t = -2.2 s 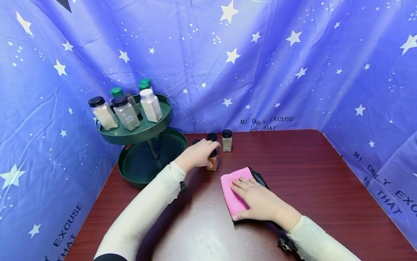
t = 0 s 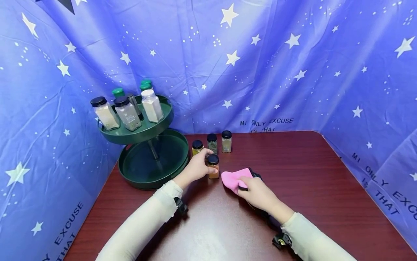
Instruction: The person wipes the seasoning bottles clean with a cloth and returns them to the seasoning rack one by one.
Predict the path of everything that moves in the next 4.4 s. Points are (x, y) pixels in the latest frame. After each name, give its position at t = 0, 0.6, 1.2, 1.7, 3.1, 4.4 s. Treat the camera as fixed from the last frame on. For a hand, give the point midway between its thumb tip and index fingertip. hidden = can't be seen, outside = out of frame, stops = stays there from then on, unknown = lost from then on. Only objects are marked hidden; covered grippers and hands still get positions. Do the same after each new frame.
orange-brown spice jar with black lid: (213, 167) (213, 168) (219, 181) (220, 185) hidden hidden
pink and black cloth: (240, 183) (253, 179) (256, 173) (254, 174) (220, 176) (217, 180)
left hand: (220, 163) (221, 169) (227, 183) (228, 187) (224, 182) (225, 185)
right hand: (247, 191) (261, 171) (269, 164) (268, 164) (218, 184) (220, 188)

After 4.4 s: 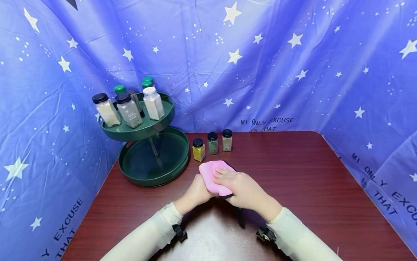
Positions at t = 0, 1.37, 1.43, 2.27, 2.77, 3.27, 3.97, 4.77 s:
pink and black cloth: (218, 178) (223, 181) (223, 181) (221, 183) (235, 182) (232, 183) (238, 179) (237, 179)
right hand: (220, 186) (231, 190) (231, 188) (230, 194) (243, 180) (239, 182) (247, 175) (247, 176)

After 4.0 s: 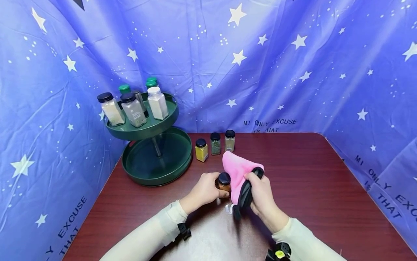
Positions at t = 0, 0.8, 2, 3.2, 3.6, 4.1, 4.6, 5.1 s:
pink and black cloth: (241, 180) (240, 179) (248, 179) (247, 178) (246, 177) (243, 180) (238, 188) (243, 181)
right hand: (250, 176) (250, 176) (257, 174) (257, 173) (255, 172) (251, 174) (244, 184) (251, 175)

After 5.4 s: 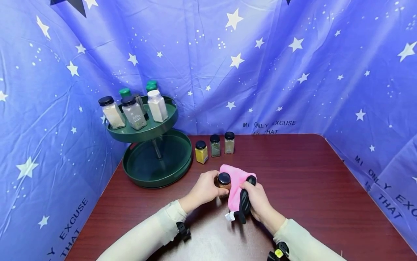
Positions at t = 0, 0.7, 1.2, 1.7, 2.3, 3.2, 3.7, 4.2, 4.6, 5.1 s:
pink and black cloth: (238, 188) (238, 186) (240, 188) (246, 180) (247, 181) (248, 180) (248, 179) (247, 178) (245, 179) (238, 181)
right hand: (246, 186) (246, 184) (249, 182) (256, 176) (257, 177) (258, 176) (258, 175) (257, 174) (254, 174) (245, 178)

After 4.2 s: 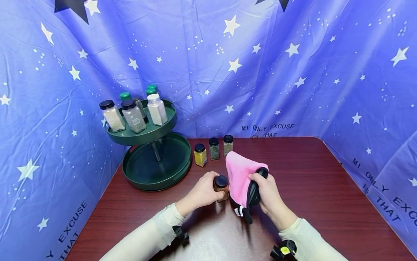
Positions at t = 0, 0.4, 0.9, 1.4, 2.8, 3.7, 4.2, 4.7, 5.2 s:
pink and black cloth: (245, 181) (243, 181) (236, 183) (235, 189) (237, 182) (242, 177) (247, 177) stops
right hand: (255, 177) (252, 177) (244, 181) (242, 187) (246, 178) (252, 172) (258, 171) stops

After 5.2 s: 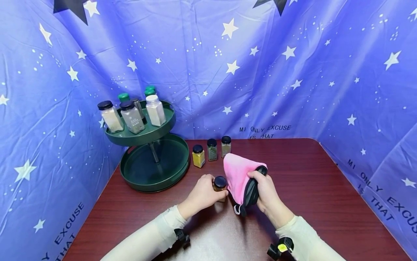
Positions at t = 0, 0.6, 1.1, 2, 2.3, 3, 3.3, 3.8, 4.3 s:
pink and black cloth: (244, 180) (243, 180) (243, 181) (239, 180) (234, 184) (236, 179) (232, 189) (234, 181) (232, 190)
right hand: (254, 174) (253, 174) (253, 175) (249, 176) (243, 180) (244, 175) (241, 184) (243, 178) (241, 186)

